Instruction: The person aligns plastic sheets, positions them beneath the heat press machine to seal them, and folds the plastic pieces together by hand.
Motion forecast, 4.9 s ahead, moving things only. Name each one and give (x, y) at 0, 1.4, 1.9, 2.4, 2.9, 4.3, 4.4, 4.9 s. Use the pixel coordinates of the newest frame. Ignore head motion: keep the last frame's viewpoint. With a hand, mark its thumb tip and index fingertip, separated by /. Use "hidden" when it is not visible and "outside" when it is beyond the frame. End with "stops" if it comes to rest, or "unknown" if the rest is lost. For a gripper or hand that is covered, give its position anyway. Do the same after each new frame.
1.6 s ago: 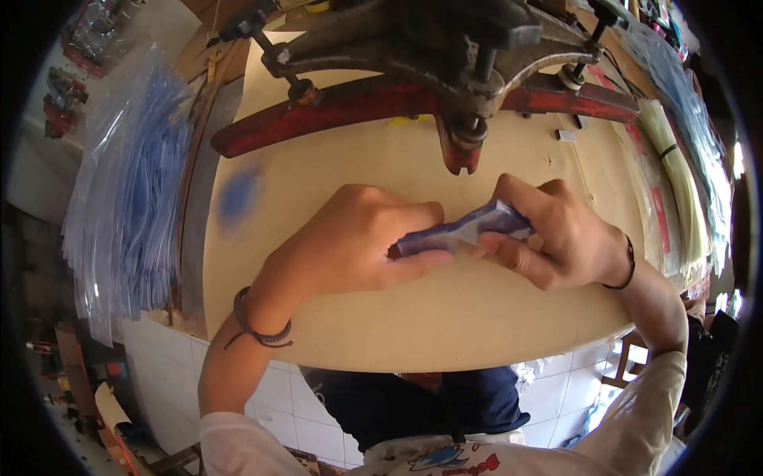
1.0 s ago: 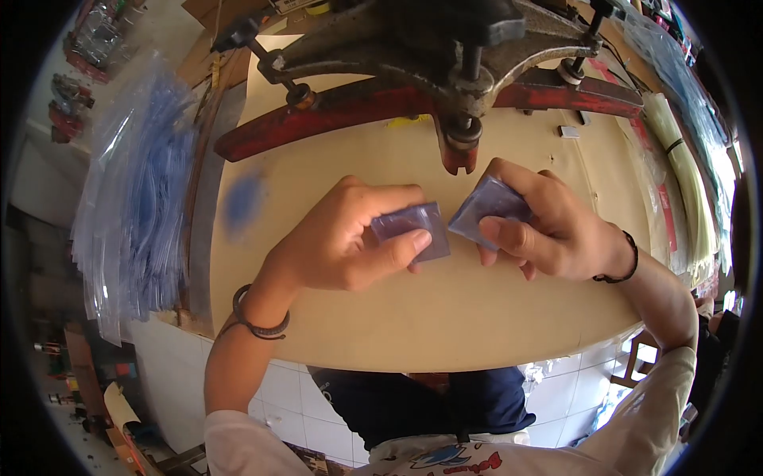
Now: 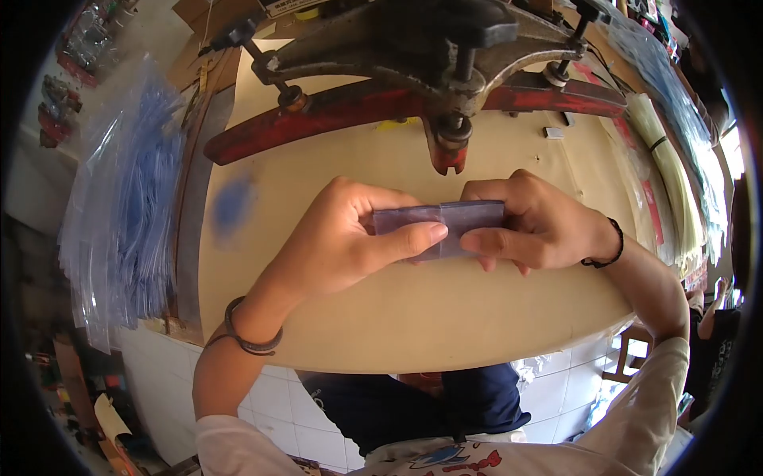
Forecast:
stack of small bluish plastic squares: (411, 230) (417, 229) (403, 206) (431, 221) (422, 223) (410, 216) (419, 215) (419, 211)
stack of small bluish plastic squares: (472, 225) (483, 237) (514, 228) (492, 224) (487, 221) (504, 199) (503, 199) (486, 217)
left hand: (435, 236)/(429, 235) (455, 232)/(450, 223) (425, 203)/(431, 188) (439, 211)/(422, 193) (437, 206)/(417, 194) (433, 219)/(417, 205) (436, 211)/(423, 194) (438, 210)/(424, 191)
right hand: (471, 244)/(452, 235) (457, 265)/(460, 203) (470, 263)/(491, 181) (468, 258)/(469, 187) (462, 249)/(458, 182) (471, 238)/(476, 158) (474, 242)/(475, 158) (457, 258)/(460, 180)

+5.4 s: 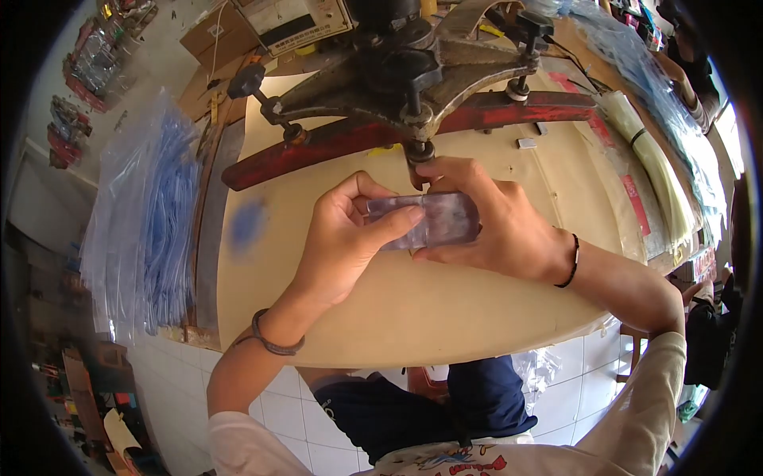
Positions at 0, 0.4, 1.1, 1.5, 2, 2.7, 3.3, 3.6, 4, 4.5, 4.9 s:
stack of small bluish plastic squares: (397, 221) (395, 222) (379, 217) (379, 219) (356, 245) (364, 246) (371, 233) (369, 239) (369, 252) (370, 247) (368, 257)
stack of small bluish plastic squares: (452, 219) (447, 222) (431, 213) (429, 215) (452, 216) (463, 232) (471, 214) (470, 218) (463, 218) (460, 228) (475, 239)
left hand: (414, 215)/(399, 199) (421, 218)/(395, 203) (406, 211)/(376, 198) (410, 222)/(373, 206) (380, 199)/(377, 197) (382, 230)/(359, 224) (418, 258)/(387, 222) (415, 259)/(378, 233) (400, 260)/(373, 245) (413, 257)/(378, 241) (412, 256)/(371, 251)
right hand: (431, 258)/(425, 170) (430, 256)/(435, 181) (446, 245)/(443, 186) (443, 247)/(435, 189) (448, 260)/(451, 178) (443, 256)/(450, 219) (456, 231)/(431, 204) (456, 243)/(449, 224) (445, 239)/(441, 218) (459, 240)/(459, 213) (447, 252)/(482, 231)

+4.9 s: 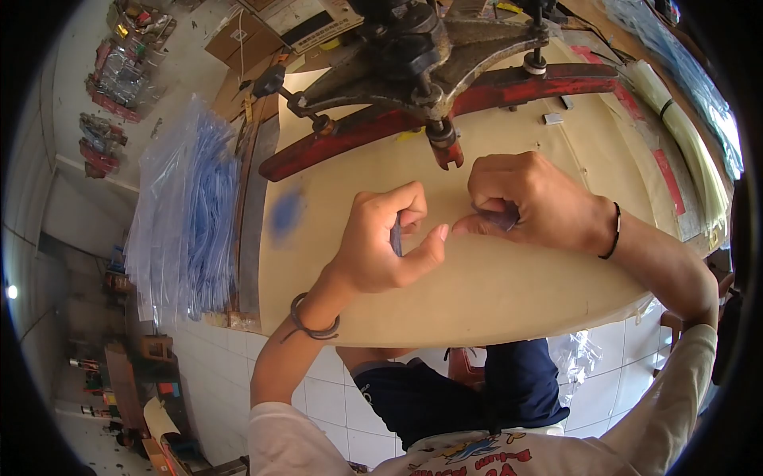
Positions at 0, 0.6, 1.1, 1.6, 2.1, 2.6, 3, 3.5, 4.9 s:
stack of small bluish plastic squares: (396, 236) (413, 230) (395, 200) (392, 234) (416, 261) (432, 243) (436, 212) (440, 217) (421, 221)
stack of small bluish plastic squares: (501, 217) (487, 215) (487, 212) (496, 210) (496, 235) (492, 228) (485, 222) (483, 229) (480, 218)
left hand: (439, 234)/(398, 230) (448, 235)/(416, 215) (415, 209)/(413, 177) (403, 194)/(416, 222) (459, 255)/(430, 265) (454, 261)/(451, 225) (440, 249)/(449, 184) (442, 254)/(460, 179) (421, 258)/(421, 190)
right hand: (473, 230)/(508, 208) (480, 221)/(483, 200) (470, 223)/(465, 192) (468, 258)/(478, 207) (473, 250)/(485, 240) (479, 259)/(463, 219) (481, 267)/(462, 202) (480, 276)/(460, 219) (479, 273)/(450, 191)

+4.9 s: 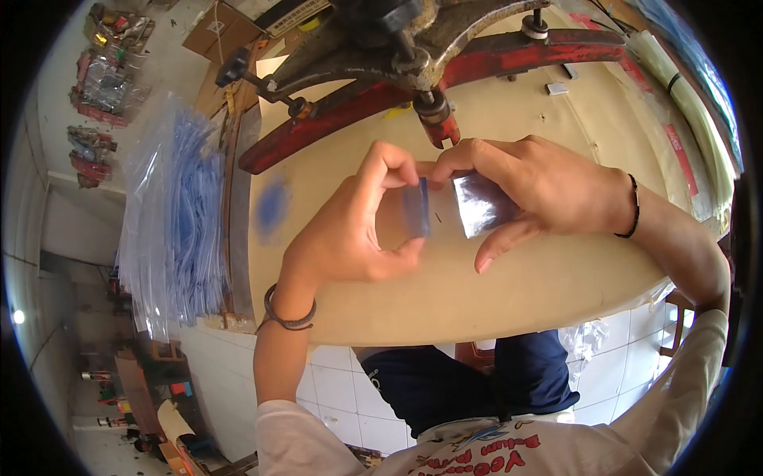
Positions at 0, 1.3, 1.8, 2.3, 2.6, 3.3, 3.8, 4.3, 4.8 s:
stack of small bluish plastic squares: (415, 208) (425, 235) (427, 236) (422, 235) (424, 239) (428, 239) (429, 237) (380, 238) (145, 284)
stack of small bluish plastic squares: (483, 203) (471, 203) (466, 216) (468, 214) (468, 201) (471, 195) (470, 203) (468, 219) (457, 239)
left hand: (418, 249)/(413, 173) (418, 279)/(439, 188) (409, 273)/(433, 192) (414, 273)/(437, 194) (416, 276)/(437, 201) (419, 277)/(438, 202) (423, 274)/(433, 202) (416, 257)/(417, 192) (176, 247)/(164, 228)
right hand: (484, 266)/(446, 173) (464, 225)/(456, 200) (474, 234)/(445, 204) (468, 228)/(455, 206) (464, 219)/(454, 195) (468, 221)/(448, 194) (470, 227)/(437, 195) (467, 232)/(454, 201) (456, 229)/(458, 199)

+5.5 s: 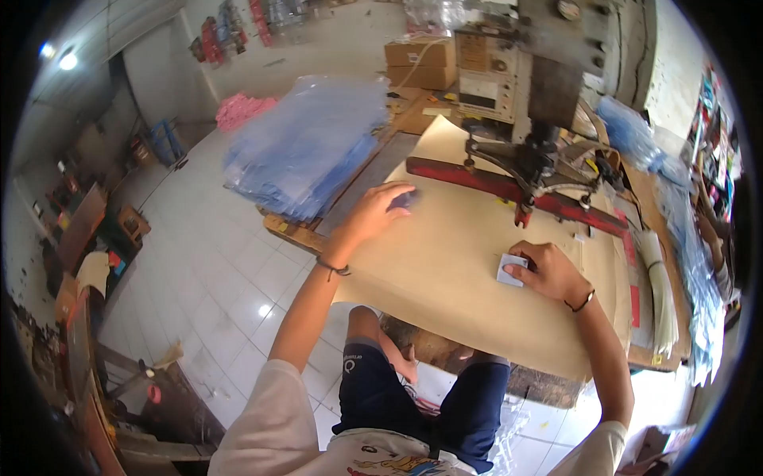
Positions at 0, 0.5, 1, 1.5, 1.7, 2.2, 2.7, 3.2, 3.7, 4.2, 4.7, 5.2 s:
stack of small bluish plastic squares: (403, 199) (451, 234) (486, 224) (503, 203) stops
stack of small bluish plastic squares: (513, 269) (519, 278) (579, 238) (568, 226) stops
left hand: (410, 215)/(414, 189) (458, 248)/(461, 226) (476, 232)/(487, 218) (497, 211)/(489, 204) (495, 209)/(494, 198) (490, 212)/(498, 197) (446, 273)/(447, 231) (447, 255)/(445, 250) (446, 272)/(422, 281) (444, 277)/(424, 289) stops
right hand: (509, 271)/(513, 258) (524, 301)/(515, 268) (578, 249)/(584, 237) (571, 236)/(578, 227) (570, 233)/(574, 222) (571, 235)/(573, 225) (575, 274)/(577, 259) (569, 298)/(570, 293) (566, 303)/(571, 305) (562, 307)/(568, 313) stops

